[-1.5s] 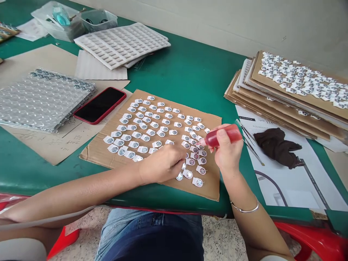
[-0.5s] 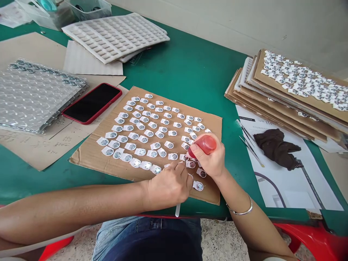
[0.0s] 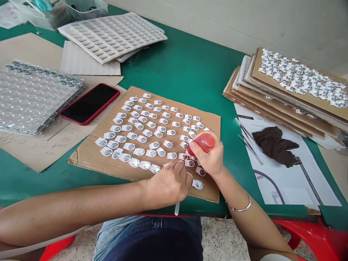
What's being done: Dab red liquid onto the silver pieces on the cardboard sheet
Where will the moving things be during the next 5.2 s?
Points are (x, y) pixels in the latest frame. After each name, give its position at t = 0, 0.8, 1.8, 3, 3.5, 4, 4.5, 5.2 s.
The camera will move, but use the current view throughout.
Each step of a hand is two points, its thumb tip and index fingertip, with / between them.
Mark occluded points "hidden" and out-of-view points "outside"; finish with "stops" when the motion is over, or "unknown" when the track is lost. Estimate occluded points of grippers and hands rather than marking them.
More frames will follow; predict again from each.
red squeeze bottle: (202, 144) (202, 142) (205, 142) (227, 164) (215, 168) (212, 166) stops
metal tweezers: (178, 201) (178, 201) (177, 197) (176, 156) (173, 155) stops
left hand: (185, 177)/(182, 181) (184, 176)/(181, 181) (180, 176)/(181, 179) (180, 158)/(180, 164) (179, 158)/(180, 163) stops
right hand: (190, 143)/(196, 140) (191, 141)/(198, 139) (194, 141)/(200, 139) (217, 163)/(226, 152) (206, 167)/(213, 160) (203, 165)/(210, 158) (201, 167)/(210, 160) (202, 169)/(209, 162)

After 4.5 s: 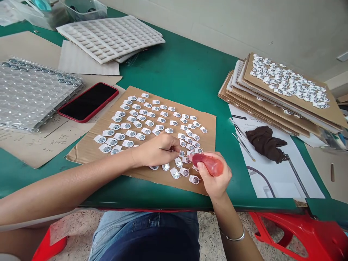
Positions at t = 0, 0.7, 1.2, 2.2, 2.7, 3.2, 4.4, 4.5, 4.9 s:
red squeeze bottle: (208, 163) (207, 164) (208, 164) (207, 165) (206, 165) (205, 165) (204, 166) (205, 166) (227, 160)
metal tweezers: (170, 151) (169, 150) (171, 151) (170, 150) (170, 150) (170, 149) (170, 148) (170, 148) (165, 144)
left hand: (174, 154)/(177, 159) (174, 154)/(177, 159) (175, 154)/(176, 158) (176, 154)/(176, 158) (175, 154)/(175, 159) (176, 154)/(177, 158) (175, 155)/(177, 158) (176, 155)/(177, 158) (178, 150)/(179, 152)
right hand: (197, 162)/(205, 156) (198, 164)/(204, 157) (198, 163)/(205, 157) (198, 163)/(204, 158) (197, 164)/(203, 158) (196, 164)/(202, 157) (195, 166)/(201, 158) (195, 166)/(201, 158) (230, 157)/(227, 153)

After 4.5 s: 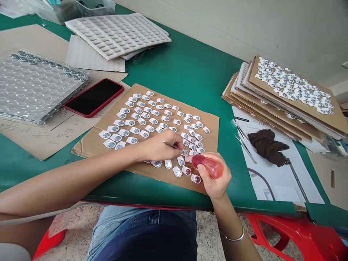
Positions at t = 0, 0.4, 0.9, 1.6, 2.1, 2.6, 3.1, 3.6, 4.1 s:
red squeeze bottle: (208, 165) (230, 160) (235, 150) (230, 156) (210, 155) (202, 155) stops
metal tweezers: (174, 146) (170, 141) (164, 158) (166, 163) (165, 185) (165, 200) stops
left hand: (179, 153)/(180, 157) (182, 148)/(183, 150) (179, 163)/(180, 165) (177, 165)/(177, 169) (175, 176)/(172, 183) (177, 180)/(173, 184) stops
right hand: (198, 165)/(204, 157) (233, 158)/(230, 153) (243, 147)/(235, 143) (234, 151)/(232, 144) (202, 151)/(205, 149) (192, 152)/(197, 151) (193, 151)/(198, 150) (193, 151)/(198, 150) (195, 150)/(201, 149)

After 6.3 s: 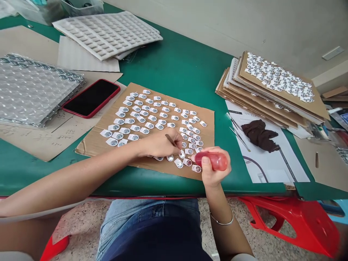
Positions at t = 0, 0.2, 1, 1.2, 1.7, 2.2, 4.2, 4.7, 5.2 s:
red squeeze bottle: (211, 160) (208, 160) (206, 159) (206, 159) (205, 159) (205, 158) hidden (232, 132) (246, 131)
metal tweezers: (172, 142) (171, 142) (171, 141) (171, 141) (171, 141) (170, 141) (85, 100) (86, 102) (152, 131)
cardboard sheet with rows of silver pieces: (152, 128) (152, 128) (152, 128) (152, 128) (152, 128) (152, 128) (158, 132) (161, 129) (163, 124)
left hand: (179, 153)/(179, 154) (179, 153)/(179, 155) (178, 153)/(179, 154) (178, 153)/(179, 153) (178, 153)/(179, 153) (179, 153)/(179, 153) (117, 107)/(111, 103) (116, 106)/(110, 104) (169, 134)/(167, 135)
right hand: (202, 157)/(209, 153) (199, 156)/(207, 152) (196, 157)/(204, 152) stops

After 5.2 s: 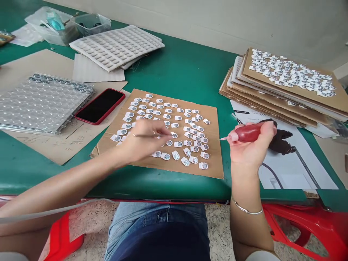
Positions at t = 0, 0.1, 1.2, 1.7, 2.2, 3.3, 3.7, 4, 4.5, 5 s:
red squeeze bottle: (249, 133) (236, 142) (222, 149) (204, 151) (202, 150) (204, 149) (205, 149) (206, 150) (206, 152) (221, 168)
metal tweezers: (151, 136) (167, 160) (172, 165) (169, 194) (169, 194) (169, 193) (168, 192) (168, 191) (170, 187) (179, 148)
left hand: (168, 138)/(167, 139) (181, 158)/(182, 163) (180, 163)/(181, 170) (182, 179)/(177, 184) (181, 179)/(177, 184) (181, 179)/(175, 184) (181, 179)/(175, 184) (180, 178)/(175, 184) (181, 174)/(177, 182) (183, 159)/(184, 162)
right hand: (270, 126)/(248, 128) (250, 133)/(235, 133) (224, 144)/(222, 140) (194, 149)/(200, 145) (192, 148)/(198, 145) (194, 146)/(201, 144) (196, 146)/(204, 143) (197, 146)/(205, 143) (194, 150)/(203, 146) (213, 164)/(220, 159)

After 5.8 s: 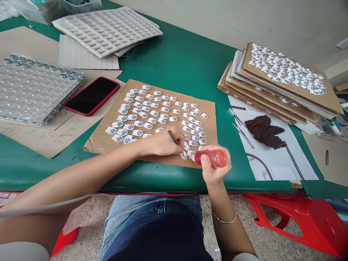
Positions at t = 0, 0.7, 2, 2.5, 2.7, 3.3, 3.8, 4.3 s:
red squeeze bottle: (210, 158) (209, 159) (208, 160) (206, 159) (205, 159) (233, 154) (218, 143) (209, 141)
metal tweezers: (175, 140) (175, 139) (174, 138) (174, 138) (174, 138) (169, 130) (157, 146) (158, 149)
left hand: (182, 152)/(183, 153) (183, 152)/(183, 154) (181, 151)/(182, 154) (181, 151)/(183, 153) (181, 151)/(182, 154) (181, 145)/(180, 145) (167, 152)/(170, 154) (166, 151)/(167, 157)
right hand: (202, 155)/(209, 150) (201, 156)/(208, 152) (198, 157)/(206, 152) (197, 157)/(204, 152) (196, 157)/(203, 151) (241, 151)/(232, 146) (223, 137)/(219, 133) (210, 135)/(209, 133)

